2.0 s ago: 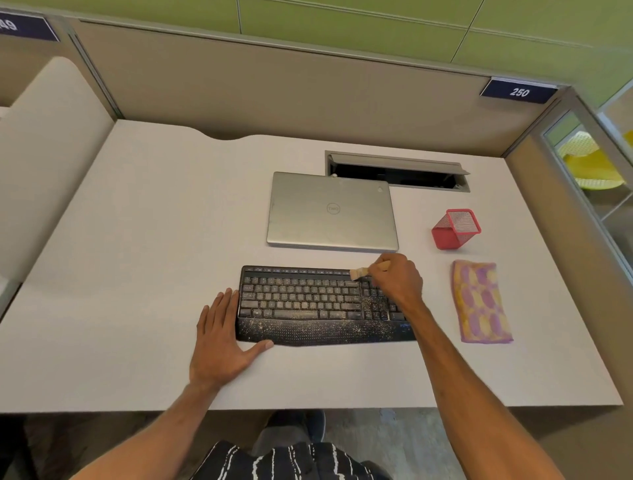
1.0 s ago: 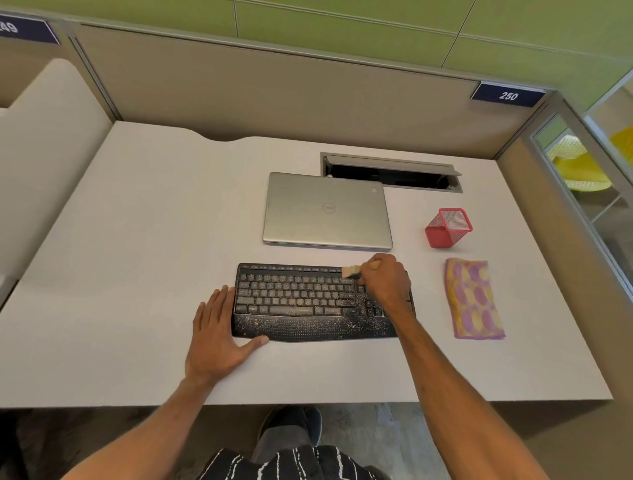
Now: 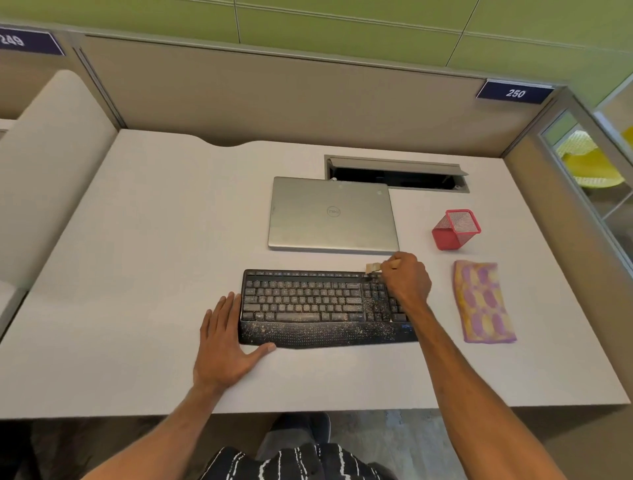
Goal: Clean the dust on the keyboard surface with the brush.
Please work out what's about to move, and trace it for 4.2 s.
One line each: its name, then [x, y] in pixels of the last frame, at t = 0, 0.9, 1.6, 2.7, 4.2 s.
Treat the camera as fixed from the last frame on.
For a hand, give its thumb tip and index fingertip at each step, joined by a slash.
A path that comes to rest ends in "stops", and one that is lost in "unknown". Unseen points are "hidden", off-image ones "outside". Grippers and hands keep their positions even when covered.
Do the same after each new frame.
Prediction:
left hand: [273, 342]/[237, 295] [317, 344]/[296, 297] [338, 333]/[326, 298] [336, 331]/[328, 302] [333, 328]/[327, 301]

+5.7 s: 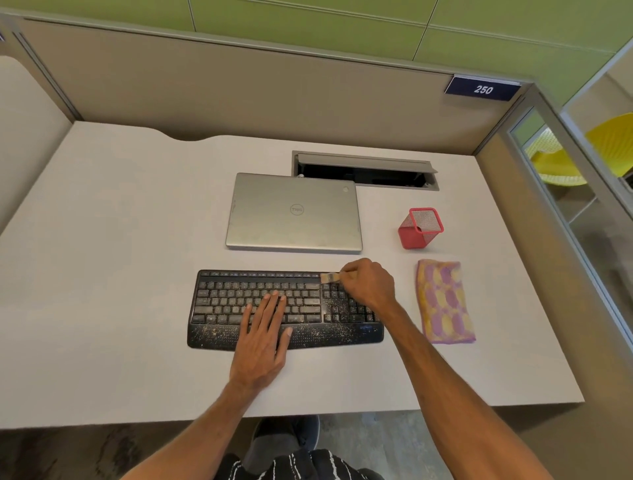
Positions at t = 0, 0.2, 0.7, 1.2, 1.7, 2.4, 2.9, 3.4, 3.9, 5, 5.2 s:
small wooden-handled brush: [337, 276] [345, 270] [352, 279] [355, 271] [348, 272] [340, 271] [336, 273] [358, 277] [375, 272] [382, 279] [394, 275]
right hand: [345, 272]/[342, 273] [350, 268]/[348, 266] [360, 277]/[358, 275] [362, 268]/[361, 267] [353, 270]/[353, 269] [343, 269]/[343, 269] [340, 271]/[339, 271] [365, 274]/[365, 275] [382, 270]/[383, 273] [391, 277]/[389, 280] [401, 273]/[401, 275]

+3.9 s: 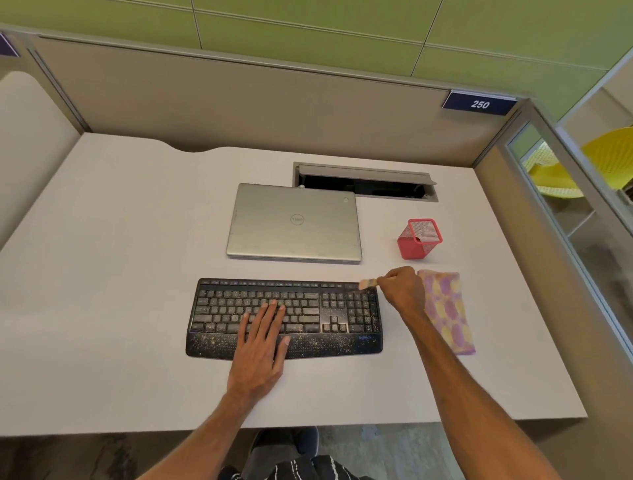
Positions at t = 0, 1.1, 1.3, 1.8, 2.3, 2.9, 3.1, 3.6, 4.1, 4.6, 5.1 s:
small wooden-handled brush: [374, 282] [381, 289] [392, 285] [375, 281] [366, 287] [361, 289] [366, 283] [367, 280] [374, 279] [382, 282] [387, 284]
right hand: [381, 280]/[381, 283] [389, 287]/[388, 290] [399, 283]/[400, 285] [380, 280]/[379, 282] [374, 282]/[374, 284] [367, 286]/[368, 287] [372, 281]/[371, 281] [371, 278]/[373, 278] [382, 279]/[382, 280] [389, 281]/[388, 287] [396, 283]/[396, 293]

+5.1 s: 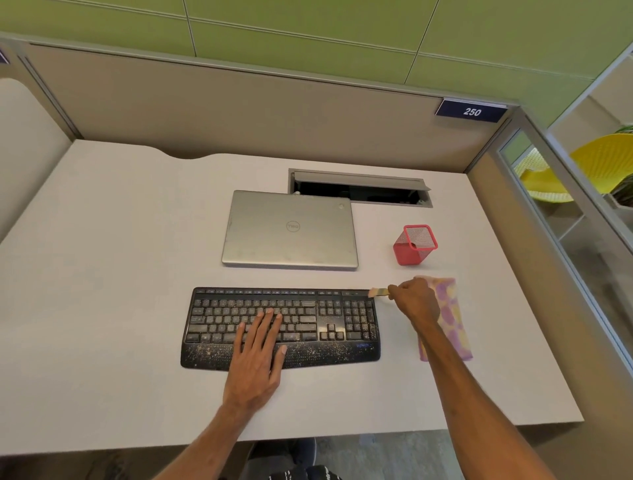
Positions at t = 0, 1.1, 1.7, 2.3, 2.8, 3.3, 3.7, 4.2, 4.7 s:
small wooden-handled brush: [384, 291] [386, 292] [380, 297] [372, 299] [364, 299] [356, 302] [355, 295] stops
right hand: [393, 290]/[393, 300] [387, 292]/[388, 295] [381, 293]/[383, 296] [369, 299]/[374, 297] [361, 300]/[363, 298] [354, 302]/[355, 300] [359, 296]/[357, 297] [361, 298]/[358, 297] [358, 294]/[358, 294]

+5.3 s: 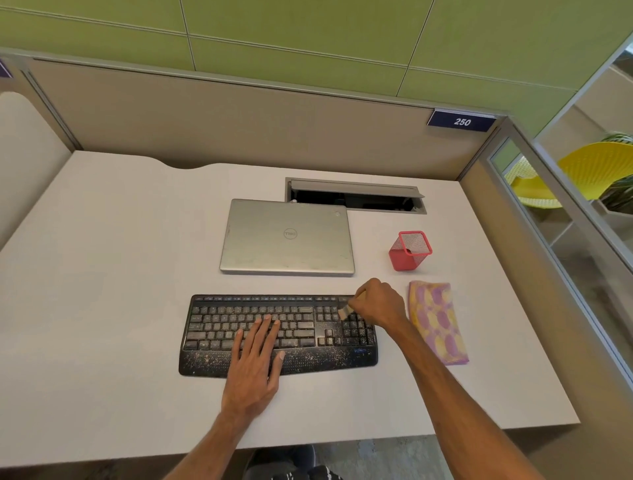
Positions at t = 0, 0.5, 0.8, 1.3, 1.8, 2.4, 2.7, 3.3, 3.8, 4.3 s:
small wooden-handled brush: [350, 307] [357, 297] [360, 297] [371, 302] [375, 301] [374, 298] [377, 306] [360, 303] [355, 301] [365, 297]
right hand: [352, 304]/[355, 304] [362, 295]/[364, 294] [366, 295]/[367, 298] [377, 296]/[378, 304] [379, 299]/[381, 306] [380, 295]/[380, 298] [378, 300]/[384, 300] [363, 296]/[362, 295] [359, 297]/[360, 297] [370, 296]/[371, 299]

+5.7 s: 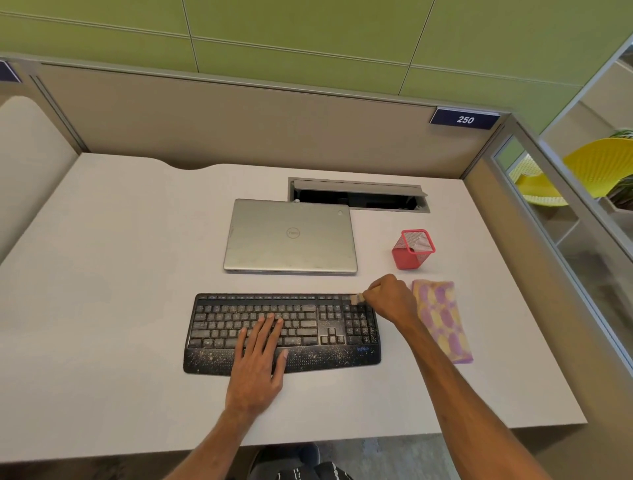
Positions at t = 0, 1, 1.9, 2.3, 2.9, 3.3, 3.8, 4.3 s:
small wooden-handled brush: [362, 297] [353, 299] [353, 316] [363, 315] [357, 305] [351, 303] [352, 311] [360, 312]
right hand: [368, 296]/[368, 296] [357, 296]/[358, 296] [352, 311]/[352, 309] [365, 309]/[362, 308] [364, 302]/[361, 301] [359, 304]/[359, 306] [355, 310]/[358, 310] [363, 307]/[366, 307]

